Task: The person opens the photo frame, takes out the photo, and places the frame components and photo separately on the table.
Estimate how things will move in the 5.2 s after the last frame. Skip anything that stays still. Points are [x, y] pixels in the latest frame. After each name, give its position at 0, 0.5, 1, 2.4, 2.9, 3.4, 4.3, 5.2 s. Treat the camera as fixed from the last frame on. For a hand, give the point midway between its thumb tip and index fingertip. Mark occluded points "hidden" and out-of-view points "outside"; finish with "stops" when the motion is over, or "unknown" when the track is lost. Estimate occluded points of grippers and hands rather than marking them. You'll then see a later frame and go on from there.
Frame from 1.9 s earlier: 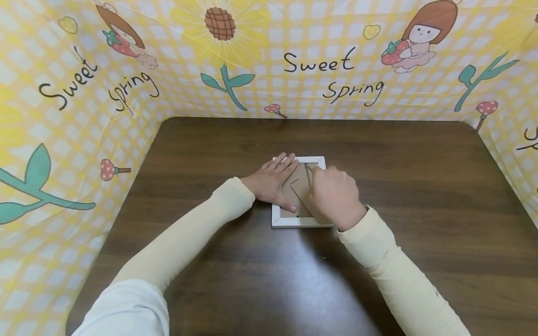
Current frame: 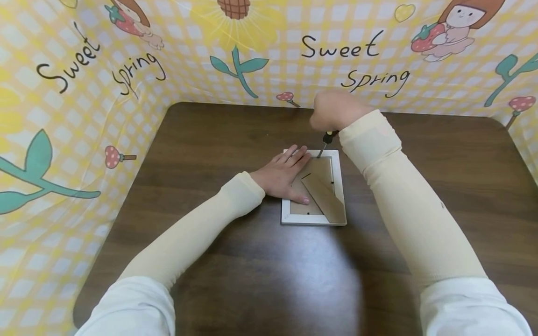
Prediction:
black and yellow screwdriver: [328, 138] [327, 134] [328, 135] [335, 163] [330, 169] [319, 160] [294, 149] [311, 164]
right hand: [313, 123] [309, 111] [310, 113] [332, 159] [331, 164] [315, 151] [285, 155] [303, 155]

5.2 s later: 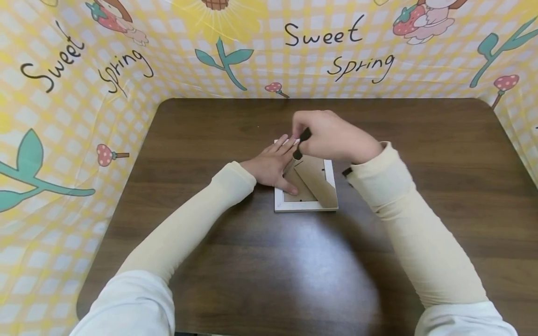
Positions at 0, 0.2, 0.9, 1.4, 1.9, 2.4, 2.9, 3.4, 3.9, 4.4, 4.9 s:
black and yellow screwdriver: [299, 151] [316, 150] [315, 152] [301, 152] [299, 152] [302, 159] [301, 170] [301, 169] [303, 171] [319, 141] [312, 138]
right hand: [291, 142] [312, 137] [305, 121] [287, 120] [285, 122] [286, 137] [283, 155] [285, 171] [281, 174] [299, 129] [289, 131]

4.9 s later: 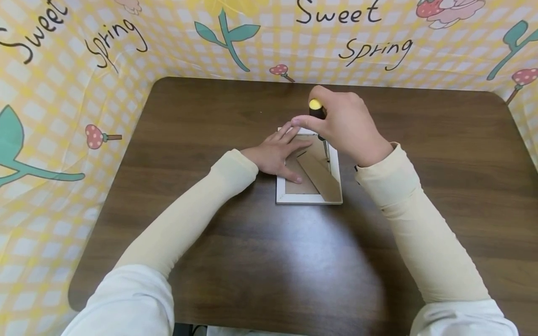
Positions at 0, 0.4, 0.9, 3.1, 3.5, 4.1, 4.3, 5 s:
black and yellow screwdriver: [321, 129] [300, 129] [272, 129] [287, 156] [281, 136] [304, 129] [310, 127] [331, 132]
left hand: [298, 161] [298, 160] [298, 161] [253, 169] [292, 161] [298, 158] [298, 159] unknown
right hand: [296, 119] [277, 122] [260, 136] [245, 147] [263, 138] [281, 128] [288, 124] [312, 114]

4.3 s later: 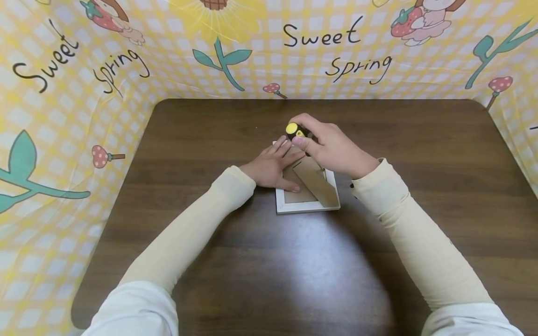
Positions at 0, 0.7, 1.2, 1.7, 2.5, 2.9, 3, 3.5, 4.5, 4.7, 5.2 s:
black and yellow screwdriver: [301, 137] [320, 141] [328, 141] [329, 142] [383, 152] [381, 158] [379, 158] [405, 183] stops
white photo frame: [306, 175] [306, 175] [306, 175] [306, 175] [306, 175] [306, 175] [306, 175] [305, 174] [298, 161] [297, 157] [300, 148]
brown backing board with stand: [306, 175] [306, 175] [306, 175] [306, 175] [306, 175] [306, 175] [306, 175] [316, 176] [308, 161] [305, 157] [303, 149]
right hand: [281, 136] [303, 126] [314, 122] [314, 127] [362, 152] [368, 159] [367, 157] [318, 168] [310, 170] [308, 167] [298, 155]

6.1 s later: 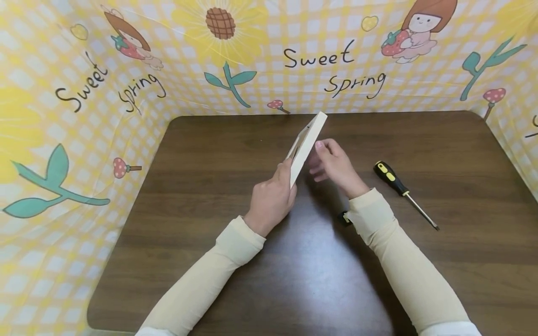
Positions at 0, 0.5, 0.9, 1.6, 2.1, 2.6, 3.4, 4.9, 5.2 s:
left hand: [281, 170] [275, 175] [273, 178] [268, 181] [268, 181] [266, 180] [265, 178] [276, 174] [277, 178]
right hand: [305, 145] [308, 126] [305, 129] [298, 129] [292, 130] [291, 130] [311, 139] [316, 157] [317, 162]

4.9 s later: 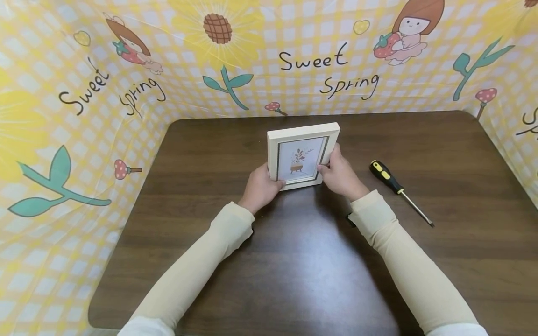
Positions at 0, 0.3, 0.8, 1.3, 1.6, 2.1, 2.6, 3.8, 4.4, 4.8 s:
white photo frame: [302, 158] [299, 159] [302, 158] [309, 163] [311, 168] [314, 172] stops
photo of a potted plant: [299, 160] [299, 161] [301, 159] [308, 164] [311, 168] [312, 172] stops
left hand: [274, 174] [274, 178] [277, 175] [279, 174] [283, 184] [286, 182] [283, 184] [284, 169] [281, 165] [279, 165]
right hand: [313, 156] [314, 161] [313, 161] [322, 164] [325, 168] [324, 173] [325, 172] [328, 165] stops

